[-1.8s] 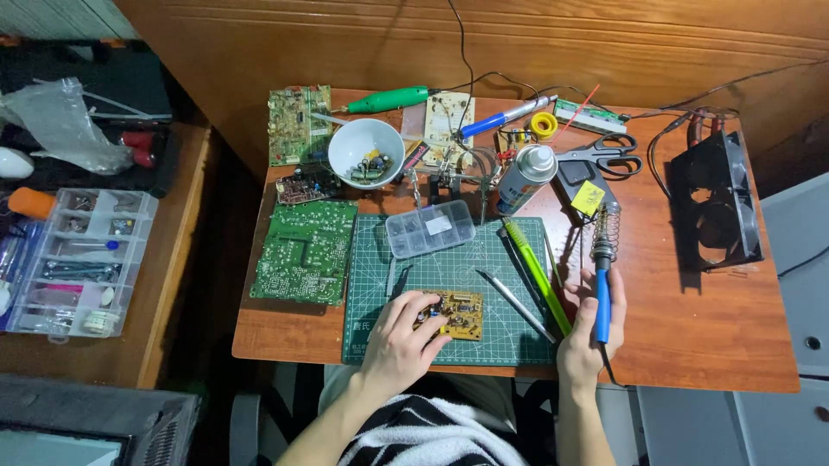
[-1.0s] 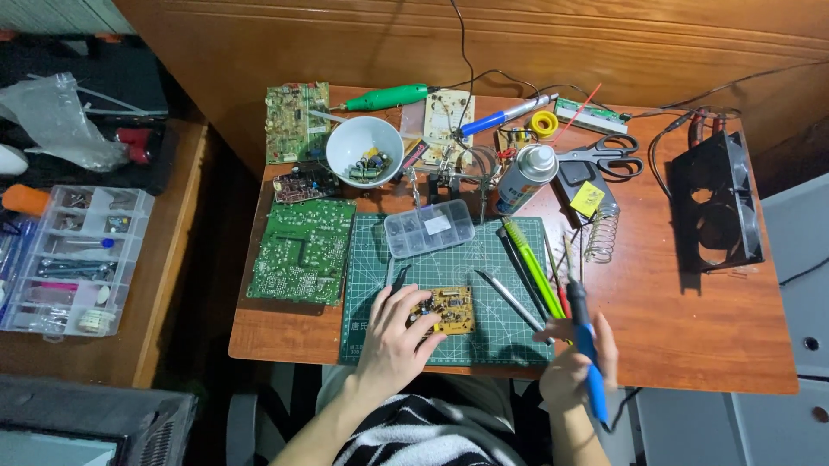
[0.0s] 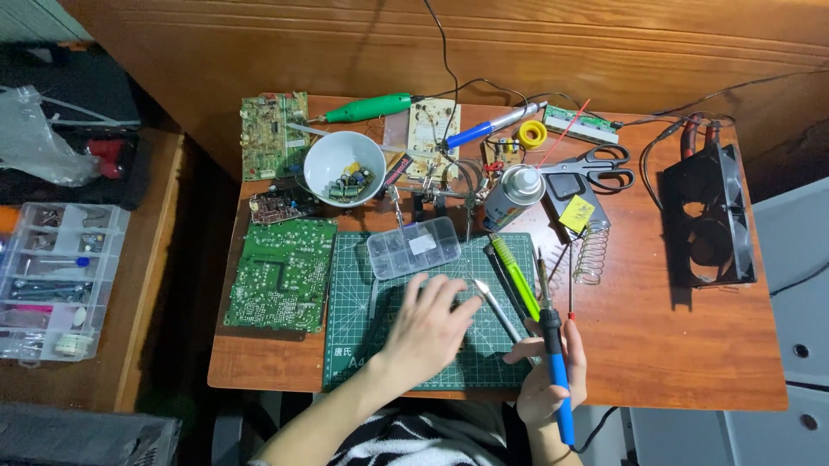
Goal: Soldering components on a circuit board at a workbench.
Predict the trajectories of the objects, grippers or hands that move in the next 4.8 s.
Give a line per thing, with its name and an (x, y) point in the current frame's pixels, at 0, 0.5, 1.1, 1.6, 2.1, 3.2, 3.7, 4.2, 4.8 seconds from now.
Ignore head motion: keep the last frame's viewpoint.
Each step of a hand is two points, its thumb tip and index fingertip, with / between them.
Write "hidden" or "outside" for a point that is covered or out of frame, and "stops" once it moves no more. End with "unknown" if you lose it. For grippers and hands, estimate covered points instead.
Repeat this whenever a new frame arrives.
blue-handled soldering iron with dark grip: (557, 361) (558, 370) (561, 382) (560, 382) (551, 382) (545, 376) (541, 372) (539, 372) (548, 371)
left hand: (464, 319)/(478, 303) (444, 353)/(434, 319) (443, 350)/(439, 320) (443, 352)/(443, 316) (445, 351)/(430, 332) (443, 352)/(423, 344) stops
right hand: (563, 389)/(569, 323) (547, 369)/(545, 341) (545, 367)/(540, 355) (543, 364)/(537, 353) (526, 364)/(529, 354) (517, 359)/(523, 351) (513, 356)/(520, 348) (510, 354)/(518, 346) (518, 351)/(523, 347)

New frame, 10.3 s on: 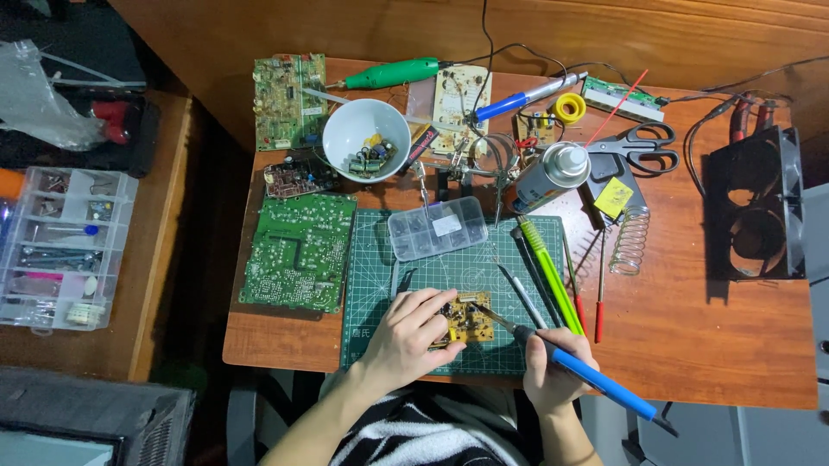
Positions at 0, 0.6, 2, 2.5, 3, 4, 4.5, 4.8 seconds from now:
blue-handled soldering iron with dark grip: (563, 359) (568, 363) (580, 376) (574, 371) (564, 369) (555, 373) (604, 385) (592, 393)
right hand: (537, 338)/(541, 334) (539, 340)/(544, 337) (552, 352)/(558, 347) (548, 350)/(552, 344) (536, 345)/(541, 342) (521, 349)/(530, 341) (585, 360)/(590, 362) (564, 363)/(566, 367)

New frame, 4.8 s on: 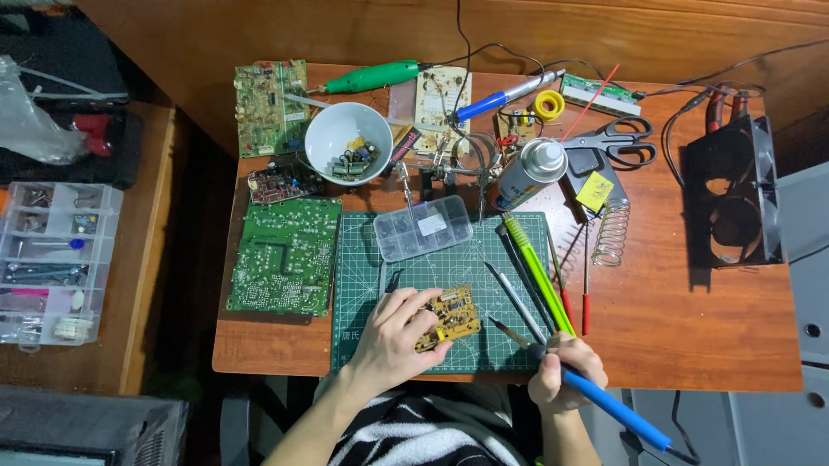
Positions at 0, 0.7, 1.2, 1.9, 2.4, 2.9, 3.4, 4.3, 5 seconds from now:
blue-handled soldering iron with dark grip: (579, 383) (568, 380) (538, 378) (530, 379) (530, 379) (532, 379) (532, 382) (533, 375) (535, 375)
right hand: (550, 355)/(553, 359) (541, 357)/(546, 350) (509, 355)/(514, 348) (500, 354)/(507, 348) (499, 355)/(507, 348) (502, 358)/(510, 352) (509, 364)/(516, 356) (503, 353)/(511, 347) (507, 353)/(514, 345)

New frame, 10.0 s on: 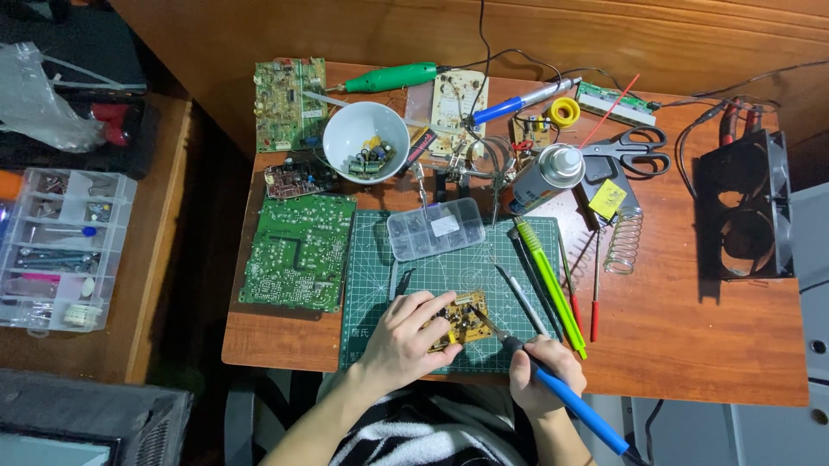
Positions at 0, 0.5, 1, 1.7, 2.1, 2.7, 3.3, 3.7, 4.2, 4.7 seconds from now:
right hand: (519, 356)/(527, 347) (521, 355)/(530, 347) (520, 354)/(528, 345) (537, 359)/(542, 354) (534, 355)/(538, 352) (533, 352)/(537, 348) (514, 348)/(521, 346) stops

